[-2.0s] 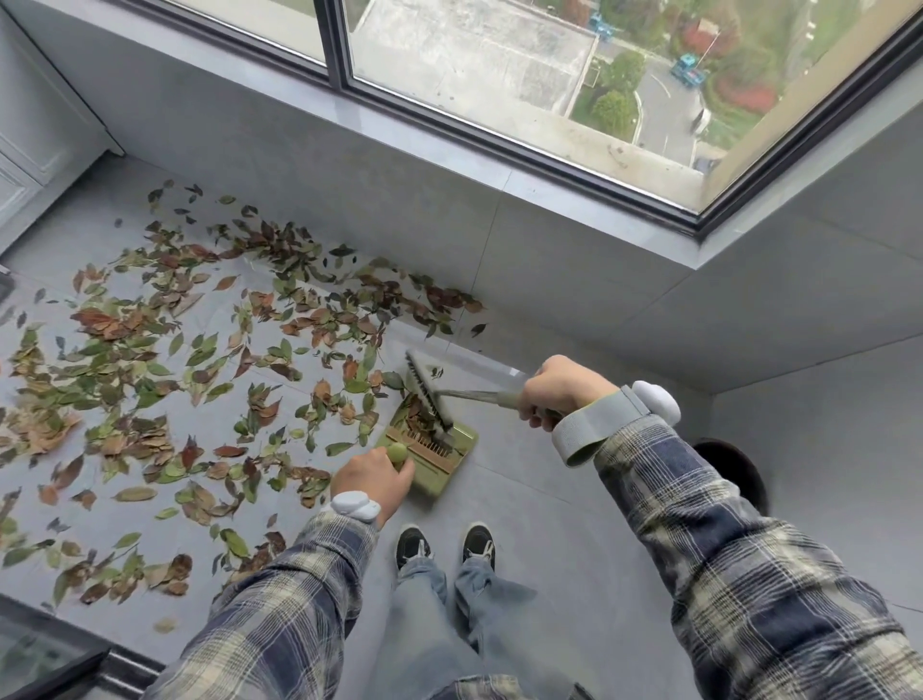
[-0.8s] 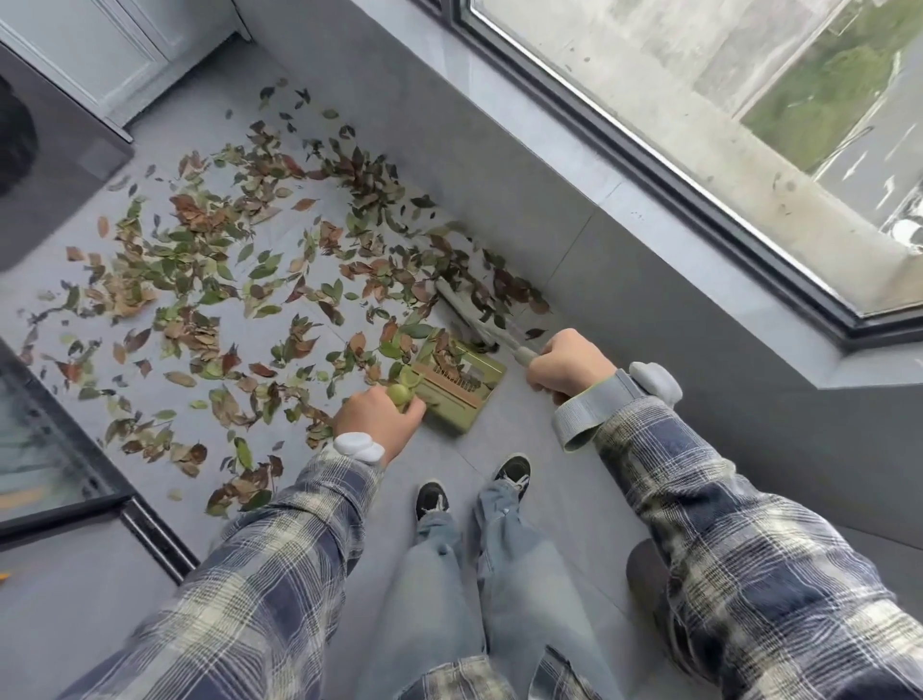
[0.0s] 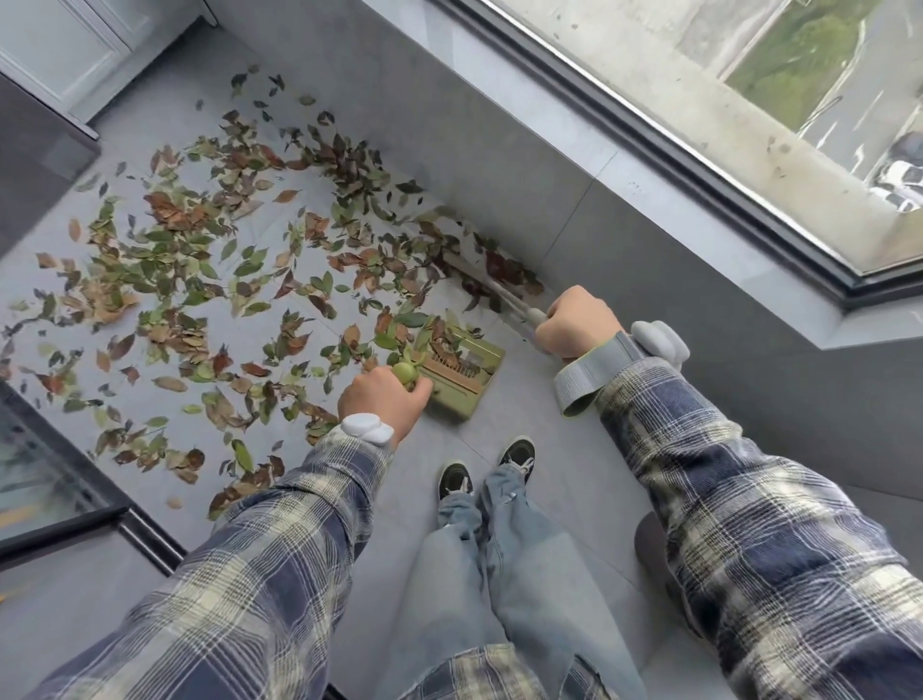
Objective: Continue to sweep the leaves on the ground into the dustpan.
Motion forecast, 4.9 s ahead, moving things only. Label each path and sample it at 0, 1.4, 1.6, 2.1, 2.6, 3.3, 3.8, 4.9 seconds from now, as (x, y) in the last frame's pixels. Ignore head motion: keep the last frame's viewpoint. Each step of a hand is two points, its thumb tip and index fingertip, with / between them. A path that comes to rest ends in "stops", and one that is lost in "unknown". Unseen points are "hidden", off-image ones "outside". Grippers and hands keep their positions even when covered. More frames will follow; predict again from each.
grey-green broom: (490, 286) (484, 330) (489, 317) (514, 257) (499, 270) (490, 318) (522, 259) (515, 266)
right hand: (541, 324)/(550, 330) (582, 340)/(576, 337) (588, 310)/(586, 311) (552, 306)/(556, 313) (523, 341)/(521, 338) (530, 336)/(538, 331) (525, 323)/(529, 324) (526, 322)/(529, 327)

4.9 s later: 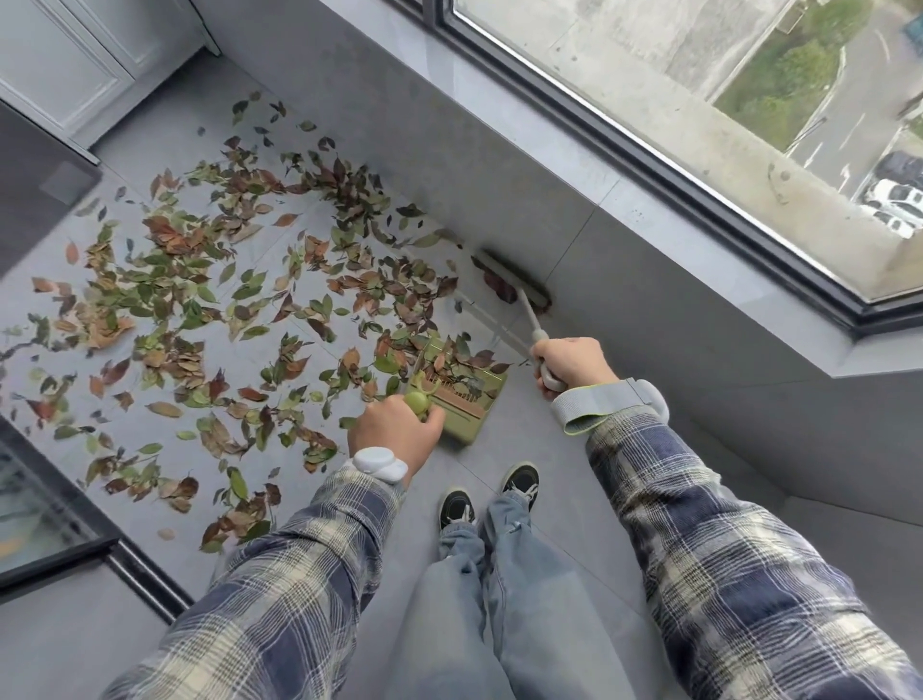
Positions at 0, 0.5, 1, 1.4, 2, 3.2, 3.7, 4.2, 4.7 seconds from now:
green long-handled dustpan: (456, 393) (464, 398) (460, 403) (463, 409) (464, 416) (458, 449) (459, 446) (464, 436) (467, 426)
grey-green broom: (522, 297) (502, 321) (524, 319) (500, 348) (539, 347) (556, 404) (498, 389) (494, 370) (506, 362)
left hand: (432, 405)/(410, 432) (434, 405)/(412, 430) (431, 402)/(414, 426) (431, 409)/(408, 433) (434, 410)/(410, 436) (415, 444)/(387, 467) (422, 435)/(397, 457) (432, 411)/(410, 440) (433, 410)/(413, 438)
right hand: (534, 355)/(538, 360) (547, 349)/(554, 349) (535, 376)/(538, 383) (567, 381)/(573, 374) (542, 419)/(541, 425) (553, 450)/(561, 456) (549, 440)/(552, 431) (541, 432)/(546, 437) (575, 421)/(572, 419)

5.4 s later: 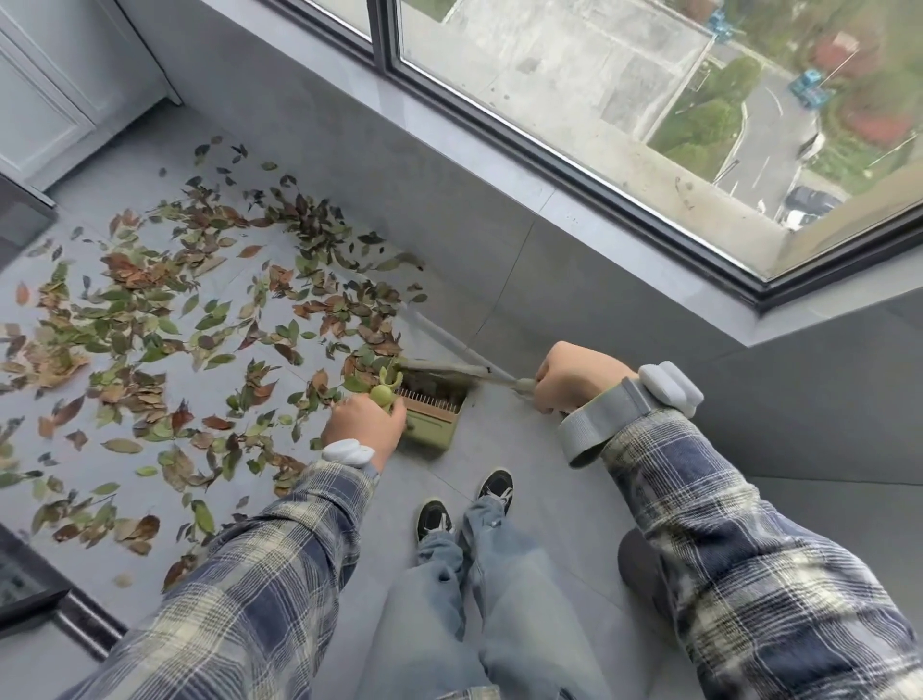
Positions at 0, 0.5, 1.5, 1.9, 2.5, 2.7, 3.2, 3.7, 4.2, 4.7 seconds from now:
green long-handled dustpan: (428, 406) (421, 423) (427, 469) (412, 577) outside outside outside outside outside outside
grey-green broom: (460, 371) (490, 373) (464, 384) (445, 490) outside outside outside outside outside outside
left hand: (396, 395)/(373, 421) (385, 429)/(357, 446) (389, 457)/(365, 480) (349, 574)/(326, 614) outside outside outside outside outside outside
right hand: (553, 396)/(546, 399) (527, 434)/(533, 434) (531, 443)/(535, 440) (504, 543)/(512, 539) outside outside outside outside outside outside

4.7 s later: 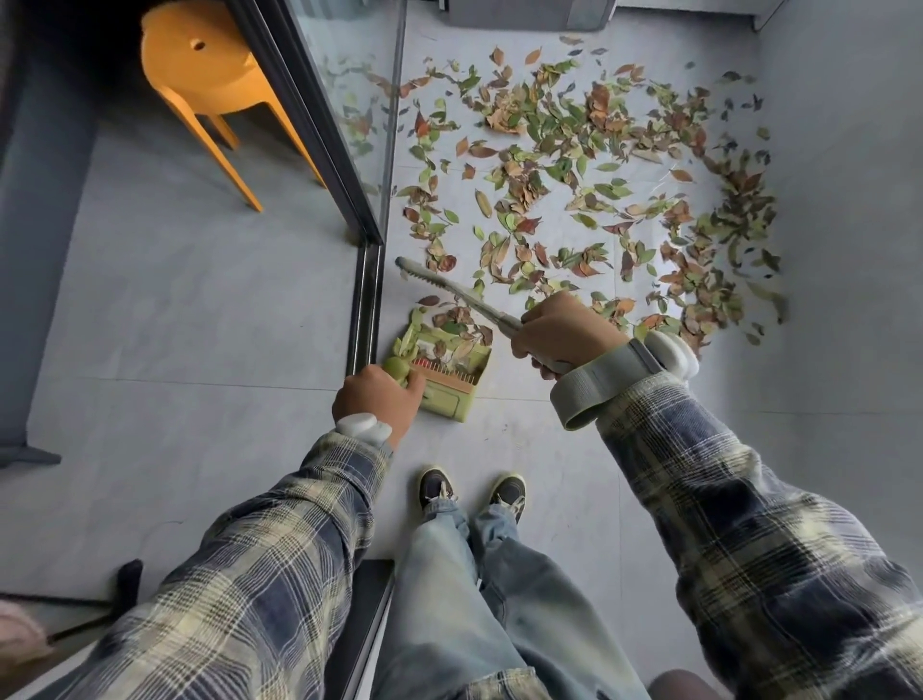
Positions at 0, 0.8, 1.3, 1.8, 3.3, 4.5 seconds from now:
green long-handled dustpan: (440, 374) (437, 365) (432, 372) (422, 375) (453, 358) (452, 349)
grey-green broom: (461, 293) (437, 292) (482, 304) (432, 293) (491, 293) (484, 276)
left hand: (414, 369)/(389, 394) (411, 367)/(389, 397) (409, 386)/(386, 416) (400, 391)/(378, 425) (425, 357)/(402, 385) (427, 353)/(403, 381)
right hand: (526, 349)/(527, 345) (487, 356)/(494, 370) (532, 377)/(533, 383) (470, 360)/(469, 363) (537, 302)/(537, 294) (515, 288)/(520, 292)

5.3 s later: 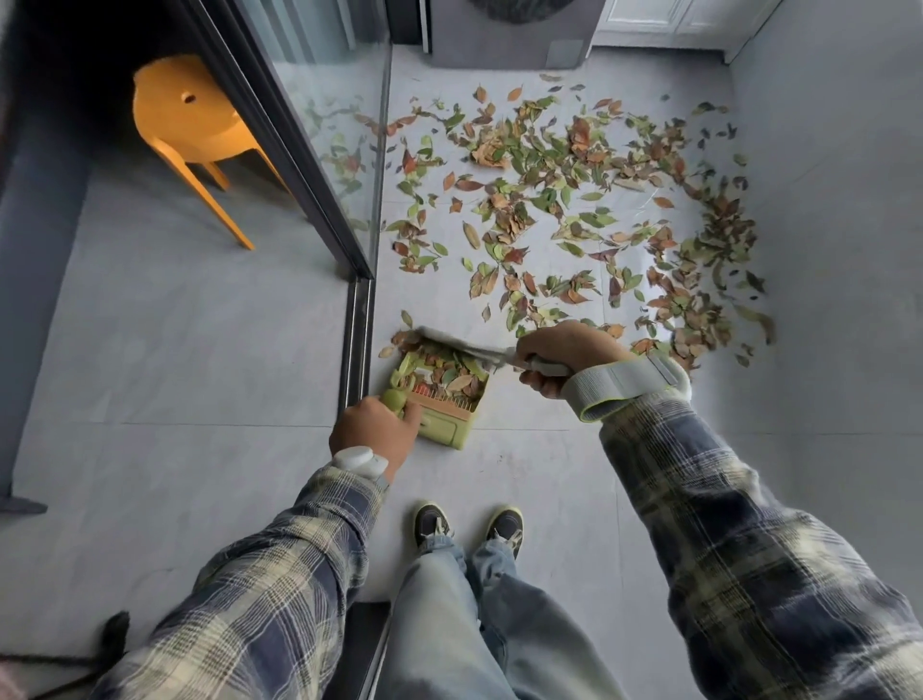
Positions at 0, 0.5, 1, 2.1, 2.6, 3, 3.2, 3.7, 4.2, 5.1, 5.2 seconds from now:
green long-handled dustpan: (438, 398) (440, 402) (438, 411) (429, 471) (419, 451) (421, 444) (421, 445) (422, 455) (447, 458) (476, 358) (448, 340)
grey-green broom: (472, 349) (484, 314) (476, 359) (459, 382) (439, 394) (459, 385) (452, 369) (449, 439) (514, 401) (543, 278) (513, 267)
left hand: (410, 400)/(387, 428) (412, 402)/(388, 433) (415, 407)/(389, 437) (403, 472)/(386, 507) (390, 449)/(373, 482) (390, 444)/(373, 478) (392, 444)/(374, 476) (395, 454)/(376, 488) (412, 462)/(394, 502) (443, 313)/(406, 332) (419, 296)/(383, 310)
right hand: (522, 358)/(528, 362) (516, 358)/(519, 362) (500, 429)/(504, 429) (509, 452)/(503, 453) (493, 443)/(500, 447) (528, 419)/(528, 417) (513, 411)/(515, 413) (534, 443)/(539, 452) (621, 450)/(613, 438) (575, 345)/(592, 345) (531, 333)/(549, 340)

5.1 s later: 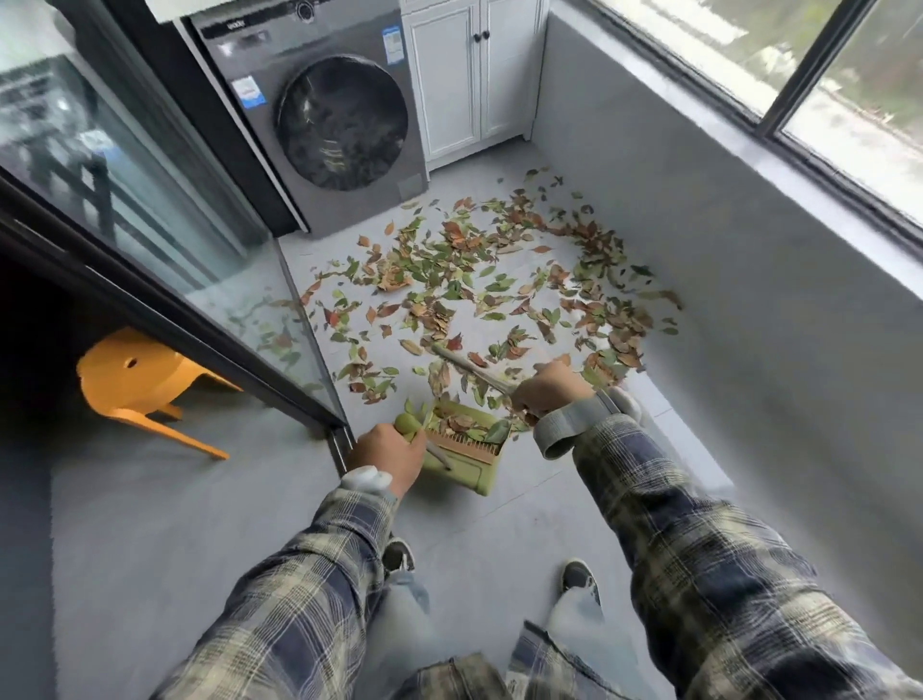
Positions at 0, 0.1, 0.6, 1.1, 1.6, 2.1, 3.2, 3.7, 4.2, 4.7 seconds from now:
green long-handled dustpan: (460, 447) (433, 445) (393, 472) (394, 495) (413, 466) (413, 461) (409, 464) (410, 467) stops
grey-green broom: (475, 369) (451, 372) (455, 407) (466, 438) (464, 418) (456, 414) (443, 418) (445, 417) (436, 438) (441, 433)
left hand: (419, 427)/(398, 456) (396, 424)/(373, 448) (356, 452)/(329, 468) (354, 486)/(329, 505) (378, 452)/(357, 468) (384, 448)/(360, 464) (385, 445)/(362, 458) (387, 446)/(364, 461) (387, 447)/(363, 460) (385, 455)/(361, 469)
right hand: (520, 403)/(531, 397) (488, 410)/(501, 408) (467, 473)/(467, 488) (470, 524)/(470, 527) (468, 491)/(470, 495) (465, 476)/(465, 481) (458, 466)/(463, 467) (475, 458)/(481, 464) (464, 491)/(465, 497) (472, 485)/(473, 491)

